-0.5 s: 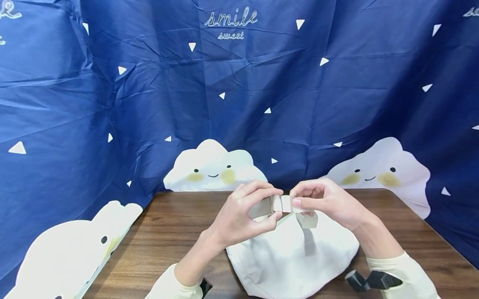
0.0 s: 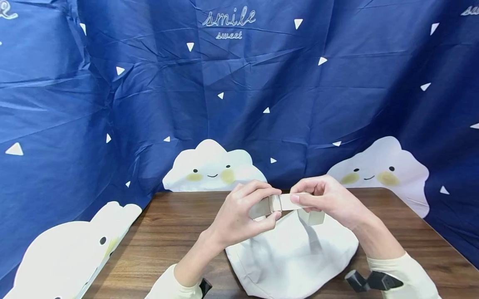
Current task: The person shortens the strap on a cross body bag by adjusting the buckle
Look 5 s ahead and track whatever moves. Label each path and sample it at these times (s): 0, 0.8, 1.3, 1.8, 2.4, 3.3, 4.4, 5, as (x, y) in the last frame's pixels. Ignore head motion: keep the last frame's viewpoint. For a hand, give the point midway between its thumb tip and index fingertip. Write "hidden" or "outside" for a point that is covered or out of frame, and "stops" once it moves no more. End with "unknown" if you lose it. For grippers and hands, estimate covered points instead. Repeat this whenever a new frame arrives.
right hand: (298, 200) (289, 202) (298, 198) (297, 200) (291, 203) (291, 202) (292, 197) (310, 184)

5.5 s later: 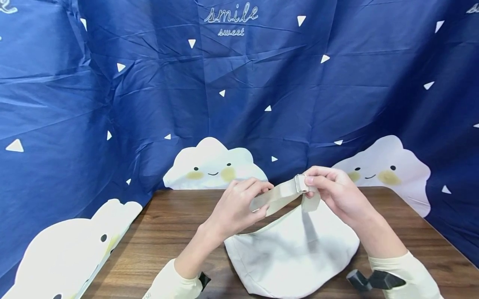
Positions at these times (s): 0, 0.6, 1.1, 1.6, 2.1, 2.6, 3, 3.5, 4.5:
left hand: (277, 197) (286, 201) (288, 205) (289, 207) (286, 203) (288, 206) (288, 207) (285, 202) (287, 206)
right hand: (309, 183) (292, 197) (292, 202) (288, 204) (297, 199) (295, 200) (289, 201) (296, 196) (288, 201)

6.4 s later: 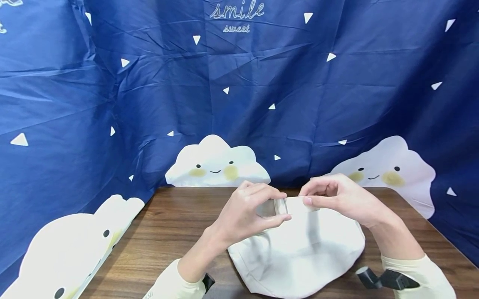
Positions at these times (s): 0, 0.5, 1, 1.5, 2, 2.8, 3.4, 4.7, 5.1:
right hand: (308, 200) (305, 199) (299, 202) (297, 200) (302, 201) (301, 203) (310, 198) (301, 200) (299, 202)

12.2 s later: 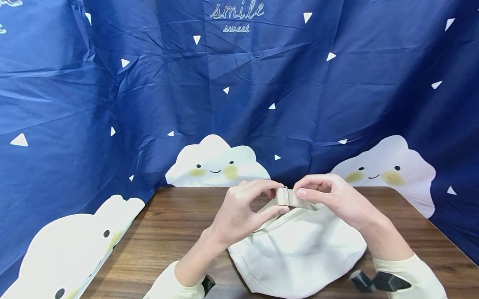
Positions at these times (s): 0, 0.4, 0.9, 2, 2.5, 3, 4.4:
right hand: (302, 193) (307, 195) (296, 198) (296, 202) (301, 196) (321, 185) (301, 199)

